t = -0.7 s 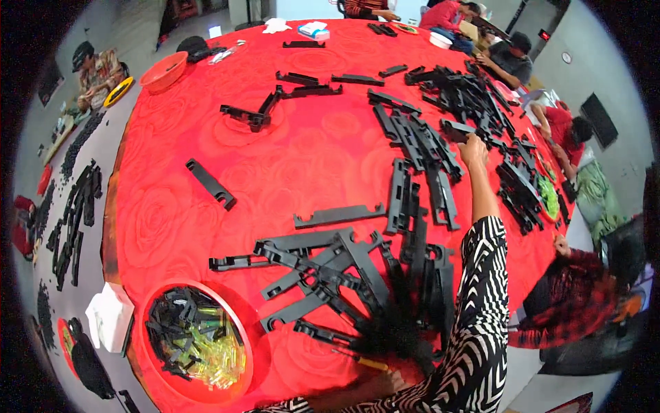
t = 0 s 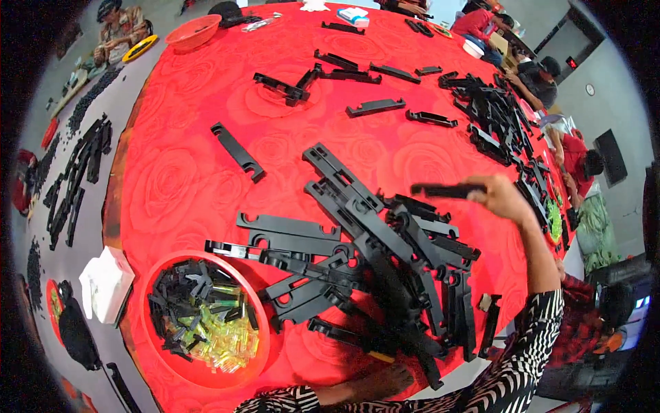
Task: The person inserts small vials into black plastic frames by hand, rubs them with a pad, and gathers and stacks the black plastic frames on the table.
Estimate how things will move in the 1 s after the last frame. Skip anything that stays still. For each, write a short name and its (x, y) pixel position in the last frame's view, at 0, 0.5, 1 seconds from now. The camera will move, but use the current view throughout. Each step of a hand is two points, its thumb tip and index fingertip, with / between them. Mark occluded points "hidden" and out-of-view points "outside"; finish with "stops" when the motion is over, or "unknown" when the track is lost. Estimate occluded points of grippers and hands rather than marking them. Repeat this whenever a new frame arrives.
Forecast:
black plastic frame: (448, 191) (449, 119) (461, 106)
black plastic frame: (431, 120) (433, 120) (431, 164)
left hand: (403, 387)/(406, 381) (196, 142)/(199, 137) (413, 380)/(414, 375)
right hand: (472, 191)/(466, 178) (392, 121)/(396, 112) (469, 121)/(476, 114)

